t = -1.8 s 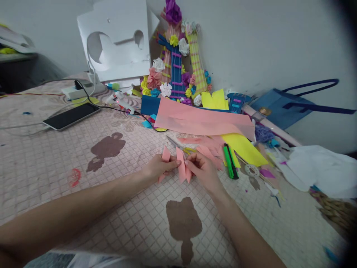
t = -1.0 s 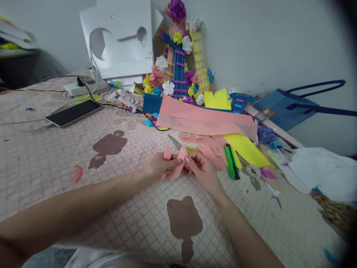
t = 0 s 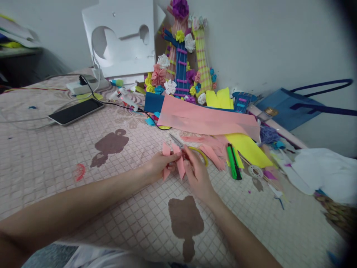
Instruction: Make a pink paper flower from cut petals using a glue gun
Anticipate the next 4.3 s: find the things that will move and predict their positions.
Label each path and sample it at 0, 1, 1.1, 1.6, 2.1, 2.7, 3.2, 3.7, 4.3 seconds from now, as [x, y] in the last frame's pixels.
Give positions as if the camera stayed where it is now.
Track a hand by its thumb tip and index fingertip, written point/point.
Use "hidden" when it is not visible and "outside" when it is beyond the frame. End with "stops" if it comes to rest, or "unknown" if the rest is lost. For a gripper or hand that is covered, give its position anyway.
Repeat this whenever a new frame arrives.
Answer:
pink paper petal: hidden hidden hidden hidden hidden [216, 157] [211, 152] [187, 162] [187, 164]
left hand: [183, 155]/[177, 159] [180, 152]/[187, 156] [181, 152]/[186, 155] [185, 154]/[189, 156] [174, 142]/[178, 143] [179, 152]/[184, 160] [185, 157]/[182, 162] [188, 159]/[179, 163] [188, 162]/[179, 164]
right hand: [186, 162]/[183, 149] [175, 161]/[178, 170] [173, 163]/[176, 172] [175, 161]/[178, 171] [202, 153]/[202, 160] [216, 153]/[220, 155] [212, 151]/[215, 154] [207, 152]/[208, 154] [218, 152]/[221, 155]

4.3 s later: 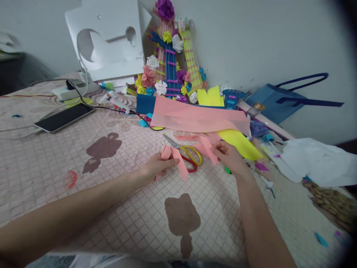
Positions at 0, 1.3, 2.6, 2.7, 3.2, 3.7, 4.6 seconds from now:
stack of pink paper petals: [166, 155] [165, 155] [159, 152] [159, 152] [162, 154] [169, 164] [169, 164]
pink paper petal: [209, 150] [188, 165] hidden hidden hidden hidden hidden
left hand: [181, 161]/[173, 163] [180, 160]/[177, 165] [176, 152]/[171, 156] [176, 152]/[171, 156] [178, 154]/[174, 158] [178, 157]/[180, 160] [180, 155]/[186, 157]
right hand: [210, 149]/[213, 151] [187, 160]/[187, 161] [178, 165]/[175, 149] [178, 165]/[174, 150] [178, 161]/[177, 156] [172, 165]/[174, 169] [170, 165]/[169, 160]

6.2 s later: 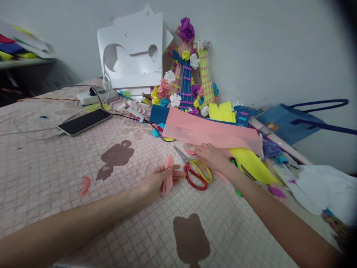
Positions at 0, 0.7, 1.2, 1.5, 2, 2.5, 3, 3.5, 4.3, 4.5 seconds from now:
stack of pink paper petals: [168, 175] [168, 174] [167, 168] [168, 167] [165, 165] [166, 165] [166, 165] [170, 165] [213, 161] [213, 160]
green utility knife: [237, 182] [237, 182] [237, 182] [237, 182] [237, 182] [237, 182] [237, 182] [239, 180] [242, 177] [246, 179]
pink paper petal: hidden [191, 151] [185, 173] [181, 178] [181, 176] [227, 162] hidden hidden hidden hidden
left hand: [173, 168]/[179, 167] [175, 169]/[180, 169] [176, 167]/[178, 171] [182, 174]/[175, 179] [178, 170]/[171, 176] [181, 172]/[174, 175] [180, 173]/[173, 175] [182, 172]/[177, 176] [210, 164]/[206, 160] [212, 162]/[209, 158]
right hand: [198, 157]/[196, 157] [199, 154]/[196, 154] [187, 171]/[187, 172] [183, 175]/[183, 174] [183, 178]/[183, 181] [232, 162]/[231, 164] [224, 170]/[221, 169] [221, 170]/[222, 171] [234, 173]/[240, 171] [237, 173]/[242, 169]

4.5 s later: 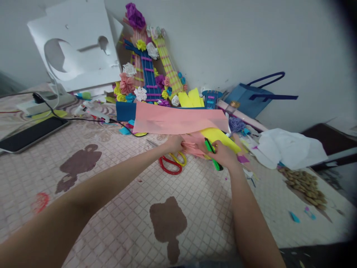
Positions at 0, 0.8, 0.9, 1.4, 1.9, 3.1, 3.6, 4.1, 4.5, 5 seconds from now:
stack of pink paper petals: [187, 146] [146, 137] [138, 141] [122, 156] [131, 166] [141, 167] [139, 160] [135, 164] [134, 166] [137, 165]
green utility knife: [213, 155] [195, 155] stops
left hand: [186, 148]/[184, 144] [156, 142]/[157, 144] [145, 147]/[148, 148] [131, 148]/[136, 150] [136, 158]/[148, 158] [141, 167]/[142, 168] [137, 162]/[137, 163] [135, 161]/[132, 164] [134, 166]/[131, 167] [137, 165]/[135, 167]
right hand: [208, 152]/[213, 147] [185, 150]/[184, 150] [174, 159]/[175, 155] [144, 159]/[143, 158] [136, 165]/[135, 160] [146, 167]/[144, 171] [142, 159]/[144, 163] [137, 165]/[140, 169] [138, 164]/[142, 168] [138, 165]/[140, 164]

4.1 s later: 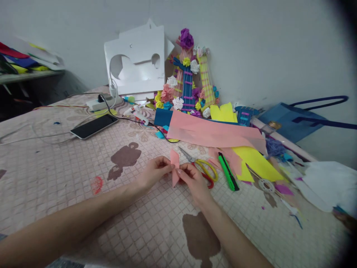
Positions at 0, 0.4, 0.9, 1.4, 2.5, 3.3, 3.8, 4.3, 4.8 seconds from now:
stack of pink paper petals: [175, 168] [174, 170] [177, 170] [175, 171] [174, 174] [168, 172] [172, 173] [170, 172] [178, 171]
left hand: [177, 166]/[171, 168] [174, 170]/[170, 170] [179, 170]/[174, 171] [168, 169]/[168, 172] [169, 174]/[172, 176] [165, 172]/[165, 172] [169, 173]/[170, 174] [169, 172]/[169, 174] [174, 173]/[169, 174]
right hand: [178, 170]/[178, 174] [178, 169]/[179, 173] [179, 170]/[179, 170] [178, 175]/[178, 163] [192, 161]/[180, 156] [177, 175]/[175, 177] [176, 175]/[175, 175] [174, 174]/[174, 176] [238, 147]/[236, 145]

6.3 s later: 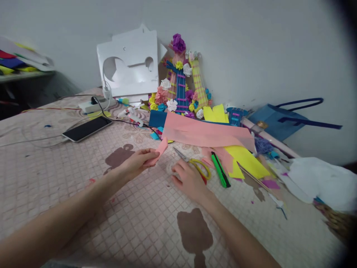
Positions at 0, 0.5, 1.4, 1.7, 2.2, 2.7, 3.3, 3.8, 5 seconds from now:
stack of pink paper petals: [159, 151] [174, 170] [163, 159] [163, 159] [163, 161] [166, 171] [166, 168] [163, 165] [167, 173]
white wire spool: hidden hidden [175, 165] [174, 166] [176, 168] [177, 176] [176, 176] [175, 175] [179, 175]
left hand: [160, 155]/[155, 159] [173, 175]/[168, 176] [164, 161]/[166, 162] [162, 161]/[167, 162] [162, 165]/[170, 165] [165, 174]/[167, 174] [165, 172]/[168, 173] [162, 170]/[168, 168] [165, 177]/[166, 177]
right hand: [176, 178]/[173, 176] [171, 170]/[172, 173] [184, 168]/[181, 169] [183, 171]/[179, 170] [184, 172]/[174, 166] [179, 176]/[173, 172] [179, 177]/[174, 175] [183, 181]/[178, 178] [181, 174]/[178, 178]

